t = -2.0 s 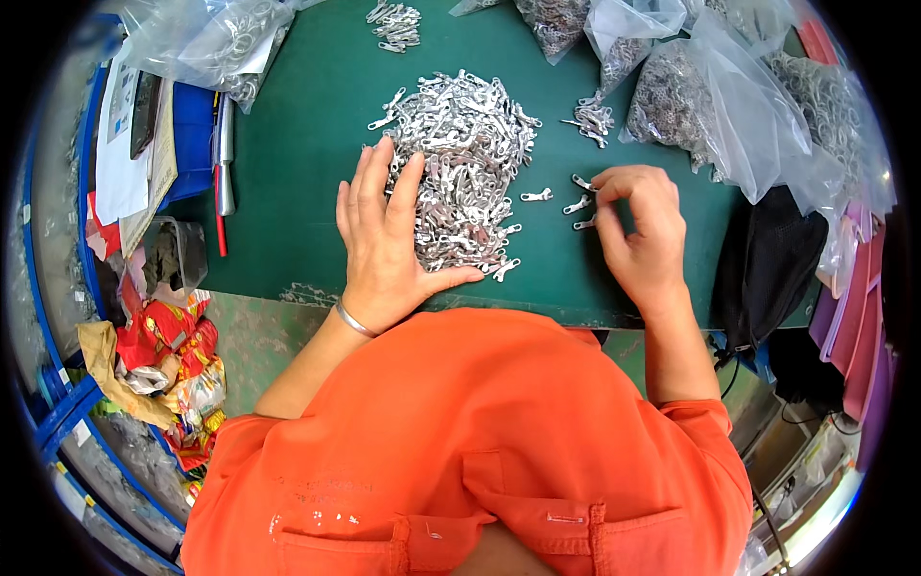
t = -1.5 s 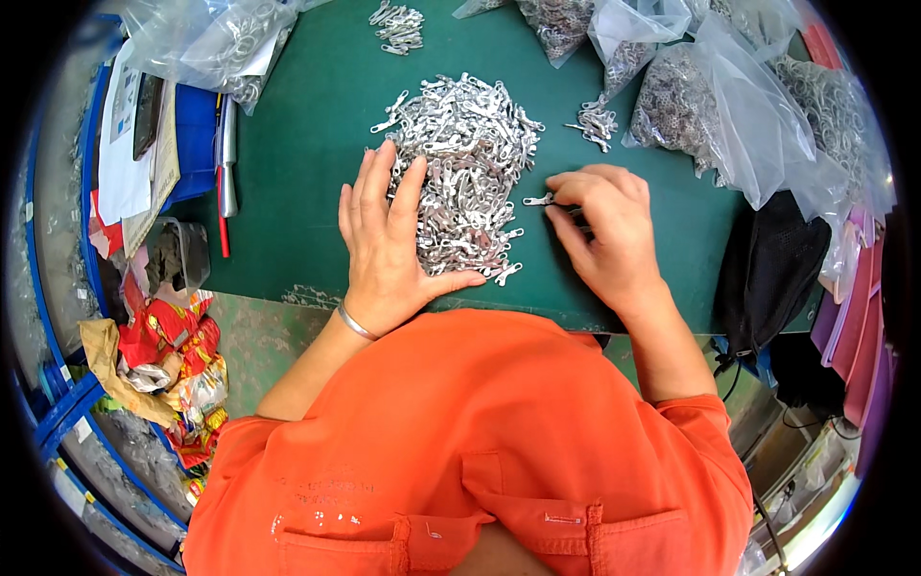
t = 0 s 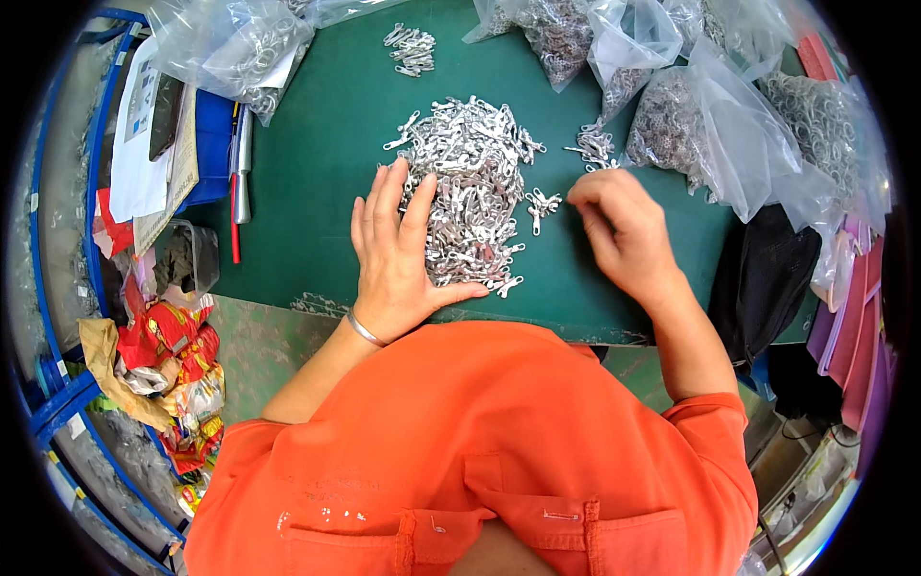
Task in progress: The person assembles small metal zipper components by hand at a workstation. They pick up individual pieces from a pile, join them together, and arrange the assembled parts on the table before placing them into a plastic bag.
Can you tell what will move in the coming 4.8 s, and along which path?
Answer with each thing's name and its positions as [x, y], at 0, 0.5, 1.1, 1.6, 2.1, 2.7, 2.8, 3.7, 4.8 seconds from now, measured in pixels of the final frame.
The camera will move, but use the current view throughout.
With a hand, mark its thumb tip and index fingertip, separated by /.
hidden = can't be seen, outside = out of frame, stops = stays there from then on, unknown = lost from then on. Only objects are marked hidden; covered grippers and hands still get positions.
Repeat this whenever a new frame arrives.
silver zipper pull: hidden [552, 202] [552, 202] [550, 200] [567, 202] [606, 187] [603, 186] hidden hidden
right hand: [585, 208]/[578, 198] [584, 226]/[580, 216] [585, 242]/[594, 227] [562, 216]/[567, 209] [602, 199]/[603, 190] [621, 182]/[631, 178] [614, 183]/[619, 178] [614, 194]/[613, 187] [626, 188]/[627, 182]

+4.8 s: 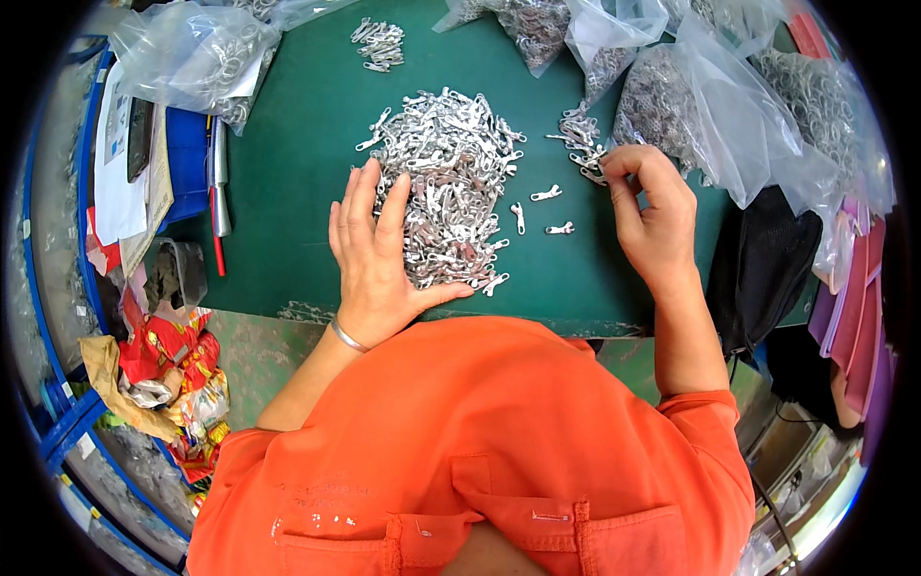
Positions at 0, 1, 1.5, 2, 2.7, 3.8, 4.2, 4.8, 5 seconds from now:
silver zipper pull: [560, 229] [558, 234] [570, 219] [575, 223] [615, 163] hidden hidden hidden hidden
silver zipper pull: [518, 217] [518, 217] [518, 217] [518, 217] [518, 217] [554, 222] [565, 224] [559, 209] [558, 210]
right hand: [614, 175]/[615, 170] [571, 236]/[580, 225] [579, 227]/[583, 216] [583, 216]/[583, 211] [622, 155]/[624, 145] [558, 227]/[542, 213] [583, 223]/[573, 210] [578, 211]/[582, 192] [572, 214]/[575, 198]

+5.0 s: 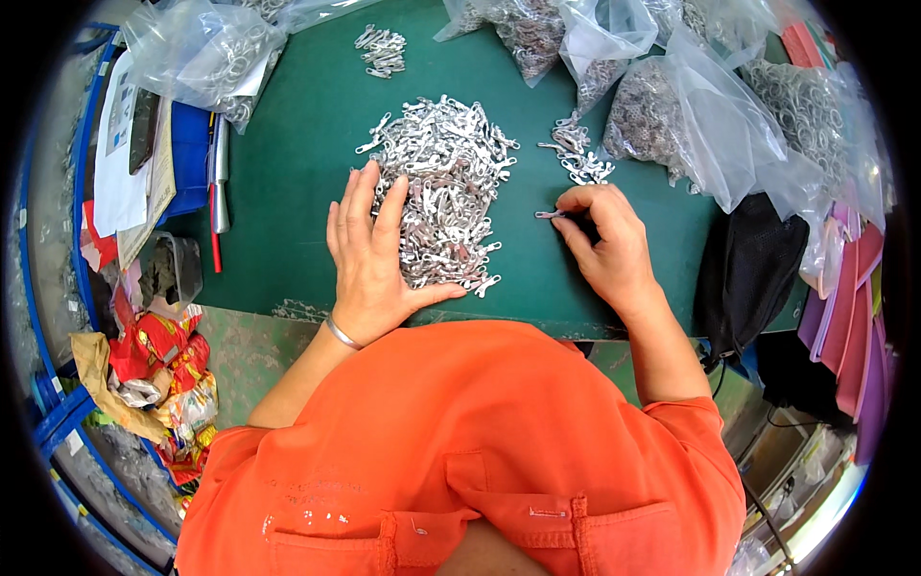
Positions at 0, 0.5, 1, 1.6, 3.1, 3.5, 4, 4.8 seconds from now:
silver zipper pull: [548, 215] [564, 194] [478, 256] [373, 163] [435, 187] [440, 198] [432, 191] [427, 198]
silver zipper pull: hidden hidden hidden [417, 61] [438, 157] [432, 178] [431, 181] [426, 190]
left hand: [459, 291]/[399, 178] [456, 312]/[399, 181] [462, 243]/[476, 211] [341, 171]/[353, 158] [393, 197]/[401, 182] [399, 208]/[401, 194] [395, 208]/[391, 192] [405, 218]/[403, 183]
right hand: [562, 220]/[565, 204] [574, 208]/[594, 186] [479, 236]/[483, 238] [421, 62]/[421, 54] [449, 159]/[432, 142] [455, 191]/[465, 170] [456, 198]/[452, 188] [447, 209]/[436, 188]

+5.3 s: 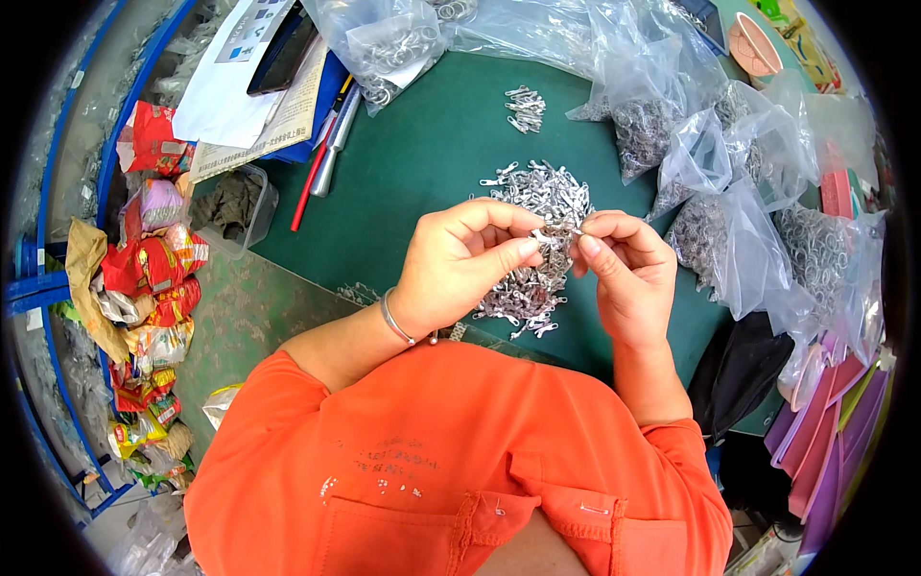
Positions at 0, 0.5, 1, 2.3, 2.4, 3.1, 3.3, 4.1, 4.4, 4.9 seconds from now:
silver zipper pull: [541, 239] [546, 248] [549, 253] stops
silver zipper pull: [576, 230] [549, 241] [553, 247] stops
left hand: [528, 246]/[539, 224] [530, 260]/[542, 235] [530, 261]/[541, 242] [528, 256]/[539, 238] [530, 257]/[540, 238] [530, 264]/[540, 243] [531, 265]/[542, 244] [530, 265]/[539, 240] [533, 271]/[544, 240] [534, 273]/[543, 244]
right hand: [581, 245]/[582, 234] [560, 262]/[558, 249] [567, 258]/[581, 245] [576, 259]/[589, 252] [576, 259]/[590, 252] [576, 260]/[587, 255] [576, 259]/[584, 252] [569, 265]/[580, 247] [570, 261]/[578, 248] [559, 270]/[560, 253]

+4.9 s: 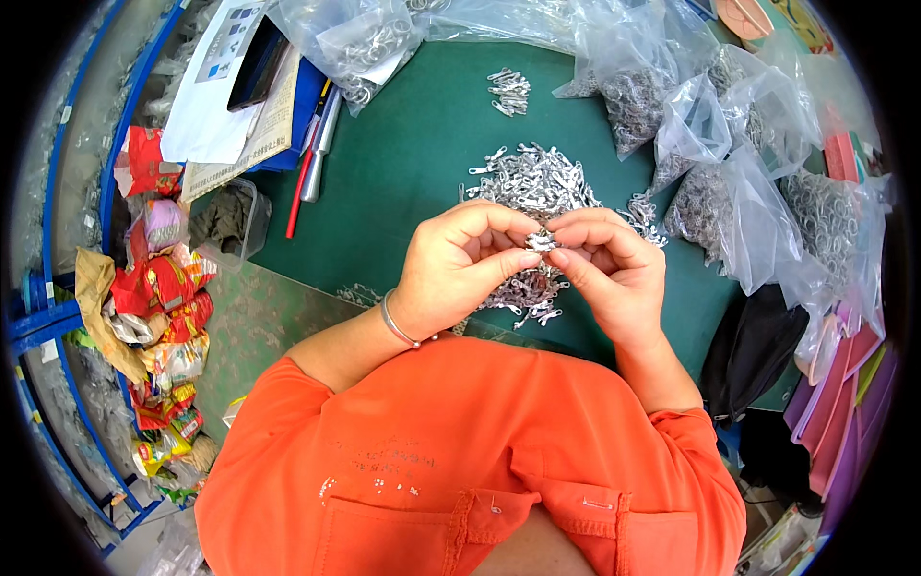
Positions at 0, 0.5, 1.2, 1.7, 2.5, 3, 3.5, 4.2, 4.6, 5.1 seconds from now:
silver zipper pull: [544, 238] [547, 246] [563, 236] [556, 249] [556, 253] [558, 252] [553, 251] [536, 260] stops
left hand: [530, 260]/[536, 230] [535, 276]/[537, 240] [522, 241]/[529, 221] [529, 265]/[533, 233] [523, 257]/[535, 240] [529, 257]/[536, 239] [525, 248]/[537, 227] [520, 248]/[543, 224] [521, 238]/[544, 222] [522, 232]/[542, 218]
right hand: [556, 256]/[555, 238] [561, 265]/[565, 246] [576, 251]/[561, 240] [575, 257]/[582, 240] [575, 266]/[587, 255] [567, 270]/[580, 253] [556, 270]/[569, 256] [544, 261]/[548, 239] [550, 259]/[558, 241] [543, 266]/[552, 248]

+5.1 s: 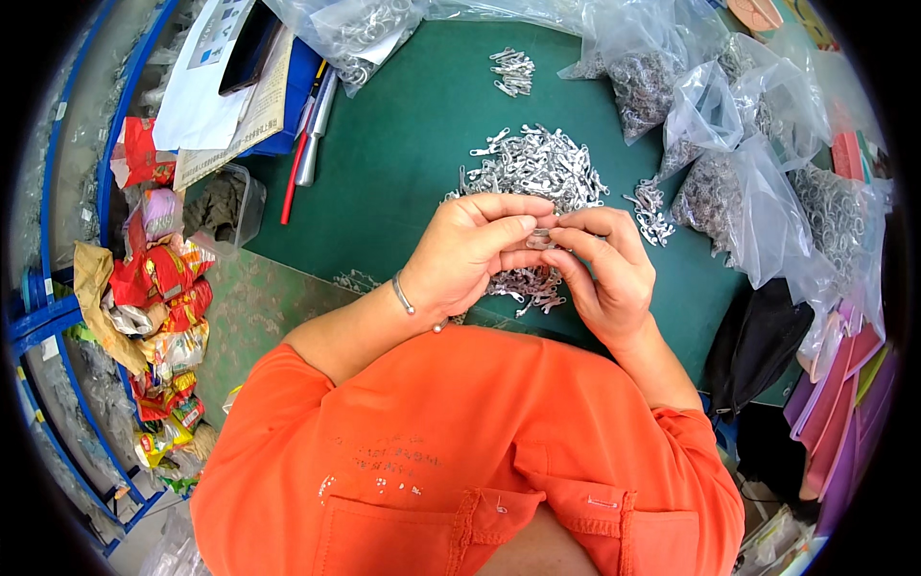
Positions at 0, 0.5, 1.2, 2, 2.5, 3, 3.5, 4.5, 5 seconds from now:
silver zipper pull: [541, 233] [546, 222] [544, 213] [530, 207] [537, 217] [544, 220] [502, 75] hidden hidden
silver zipper pull: [541, 243] [545, 238] [579, 221] hidden hidden hidden hidden hidden hidden
empty clear plastic bag: [509, 10] [509, 10] [509, 10] [509, 10] [509, 10] [509, 10] [509, 10] outside [635, 49]
left hand: [525, 217]/[546, 203] [521, 212]/[543, 195] [521, 208]/[536, 184] [504, 202]/[519, 178] [518, 217]/[527, 184] [525, 223]/[526, 195] [498, 80]/[498, 72] outside [578, 99]/[570, 50]
right hand: [547, 252]/[557, 234] [549, 249]/[564, 230] [584, 222]/[597, 213] [555, 233]/[561, 213] [549, 221]/[551, 202] [549, 229]/[559, 216] [589, 207]/[588, 196] [684, 169]/[683, 147] [621, 81]/[616, 83]

